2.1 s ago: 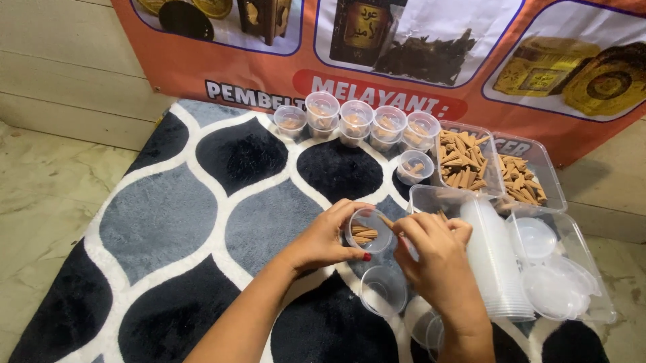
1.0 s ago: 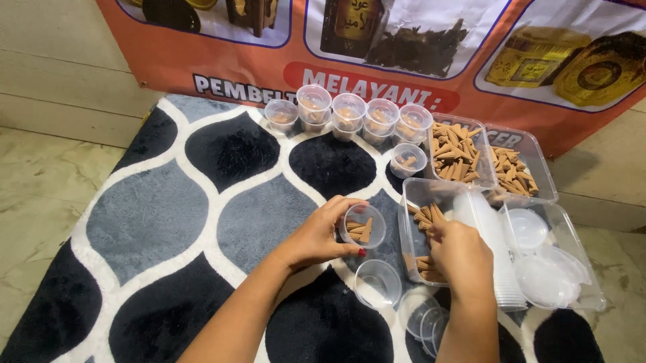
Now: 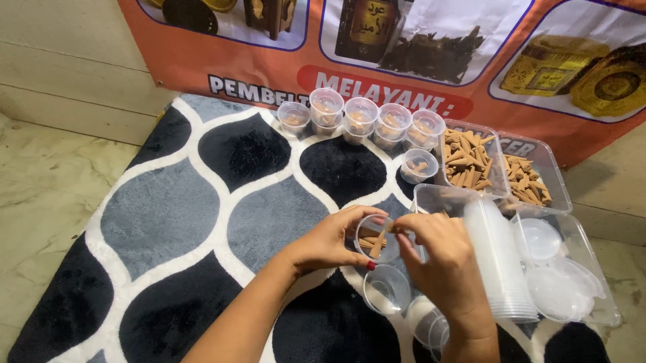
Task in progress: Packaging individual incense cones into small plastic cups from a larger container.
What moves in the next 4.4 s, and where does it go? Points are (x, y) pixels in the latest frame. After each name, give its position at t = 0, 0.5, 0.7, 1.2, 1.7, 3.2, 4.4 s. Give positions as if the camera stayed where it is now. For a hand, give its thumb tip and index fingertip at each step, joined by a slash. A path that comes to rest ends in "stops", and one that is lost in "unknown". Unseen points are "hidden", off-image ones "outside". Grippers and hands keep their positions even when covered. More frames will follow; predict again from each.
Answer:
small clear plastic cup: (378, 239) (374, 241) (373, 241) (372, 239) (371, 229) (361, 223) (360, 219)
round clear plastic lid: hidden hidden hidden hidden outside (361, 218) (360, 214)
left hand: (373, 269)/(387, 216) (369, 271)/(389, 222) (370, 271)/(387, 221) (372, 273)/(387, 221) (368, 258)/(378, 209) (353, 242)/(367, 201) (361, 218)/(357, 196)
right hand: (398, 237)/(394, 229) (387, 236)/(371, 242) (383, 244)/(378, 260) (377, 248)/(379, 244) (486, 324)/(486, 313) (349, 241)/(359, 214) (364, 221)/(369, 204)

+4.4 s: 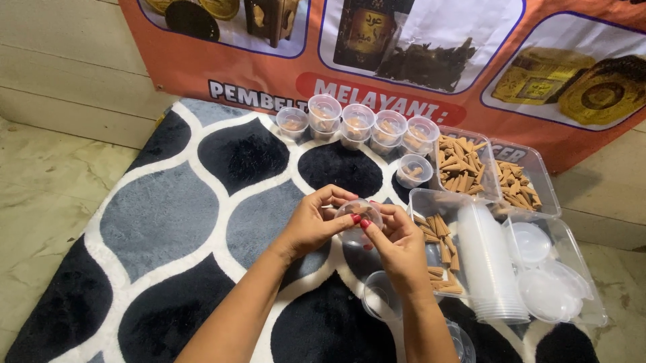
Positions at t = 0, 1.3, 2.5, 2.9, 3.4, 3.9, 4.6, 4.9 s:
left hand: (359, 220)/(356, 199) (348, 221)/(343, 194) (347, 222)/(348, 199) (349, 221)/(346, 195) (347, 210)/(356, 198) (349, 222)/(339, 196) (355, 206)/(359, 194) (350, 298)/(354, 254)
right hand: (363, 223)/(367, 206) (359, 215)/(372, 204) (364, 220)/(369, 213) (369, 217)/(376, 207) (358, 225)/(368, 216) (364, 218)/(368, 205) (359, 218)/(367, 215) (370, 211)/(374, 197)

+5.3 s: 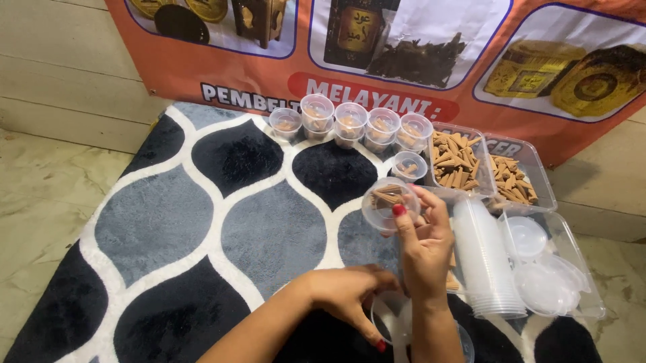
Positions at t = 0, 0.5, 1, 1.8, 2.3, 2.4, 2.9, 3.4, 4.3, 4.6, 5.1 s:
small clear plastic cup: (391, 207) (336, 227) (329, 218) (337, 219) (341, 211) (339, 211) (349, 214) (342, 213) (341, 215) (343, 214) (346, 214)
round clear plastic lid: (391, 204) (334, 230) (329, 216) (337, 216) (341, 208) (339, 209) (349, 212) (342, 211) (341, 213) (343, 212) (346, 212)
empty clear plastic cup: (394, 317) (424, 316) stops
left hand: (377, 347)/(396, 297) (386, 321)/(402, 298) (295, 195)/(307, 188) (327, 226)/(323, 205) (335, 221)/(325, 198) (332, 217)/(327, 196) (339, 222)/(336, 201) (331, 206)/(332, 194) (329, 210)/(333, 193) (337, 219)/(327, 198) (340, 223)/(331, 198)
right hand: (398, 209)/(410, 188) (344, 236)/(358, 211) (337, 220)/(344, 202) (349, 223)/(354, 217) (349, 214)/(356, 204) (349, 214)/(355, 211) (355, 219)/(367, 212) (355, 209)/(357, 203) (345, 217)/(353, 207) (348, 217)/(361, 208) (354, 213)/(365, 208)

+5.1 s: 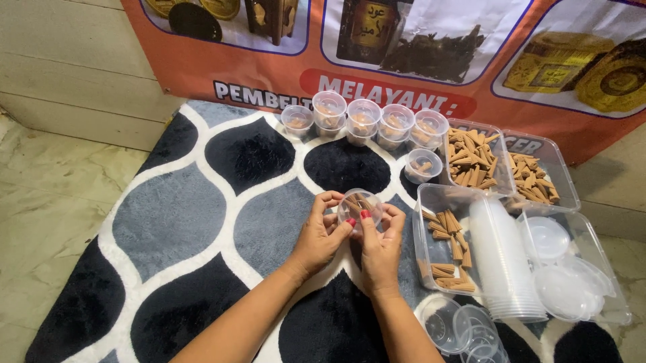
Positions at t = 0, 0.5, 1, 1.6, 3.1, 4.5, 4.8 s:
left hand: (353, 222)/(344, 197) (352, 226)/(345, 196) (350, 223)/(338, 198) (347, 225)/(341, 200) (352, 229)/(344, 200) (350, 229)/(344, 194) (341, 216)/(351, 194)
right hand: (367, 212)/(379, 207) (363, 216)/(370, 209) (361, 214)/(372, 208) (366, 213)/(377, 210) (364, 215)/(371, 209) (358, 218)/(372, 208) (352, 220)/(369, 205)

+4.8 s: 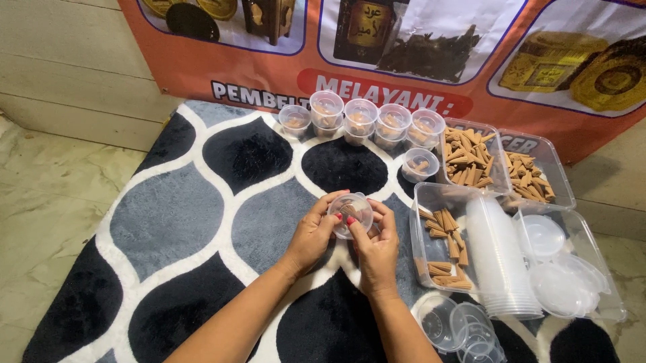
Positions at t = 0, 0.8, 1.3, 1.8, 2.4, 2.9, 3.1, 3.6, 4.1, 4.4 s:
small clear plastic cup: (350, 217) (353, 214) (355, 213) (351, 214) (348, 224) (348, 225) (356, 229) (359, 217) (347, 219) (354, 212)
round clear plastic lid: (350, 215) (353, 212) (355, 211) (351, 212) (348, 222) (348, 223) (356, 227) (359, 215) (347, 216) (355, 209)
left hand: (338, 215)/(348, 193) (348, 228)/(334, 195) (345, 227)/(334, 203) (347, 227)/(338, 199) (338, 212)/(341, 205) (327, 210)/(338, 207) (338, 214)/(347, 208) (360, 232)/(343, 196) (341, 210)/(343, 196) (346, 224)/(338, 198)
right hand: (350, 218)/(366, 203) (357, 214)/(369, 213) (355, 214)/(366, 206) (360, 216)/(366, 220) (359, 212)/(355, 205) (330, 226)/(355, 205) (343, 220)/(363, 213) (382, 217)/(376, 206) (354, 222)/(362, 207) (359, 218)/(371, 212)

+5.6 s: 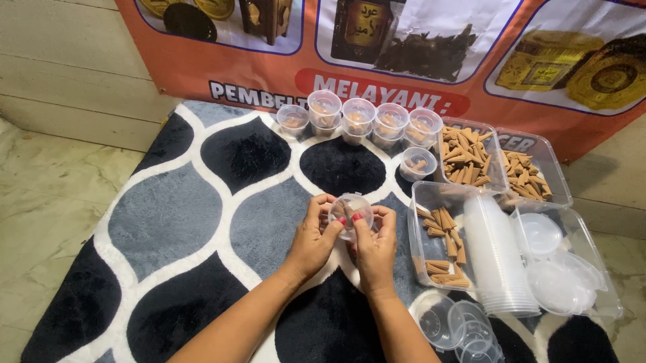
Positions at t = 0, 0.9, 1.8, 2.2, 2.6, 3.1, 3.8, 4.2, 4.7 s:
small clear plastic cup: (350, 217) (318, 183) (258, 115) stops
round clear plastic lid: (350, 214) (318, 178) (259, 111) stops
left hand: (342, 221)/(335, 202) (324, 201)/(298, 169) (252, 131)/(231, 109) (239, 135)/(225, 108) (238, 133)/(229, 110) (274, 138)/(289, 143) (241, 130)/(249, 125) (245, 132)/(254, 121) (427, 236)/(409, 232)
right hand: (359, 214)/(365, 210) (365, 209)/(355, 207) (342, 220)/(341, 215) (342, 220)/(340, 216) (341, 221)/(338, 216) (341, 221)/(339, 217) (341, 221)/(338, 217) (340, 221)/(337, 218) (345, 221)/(343, 215)

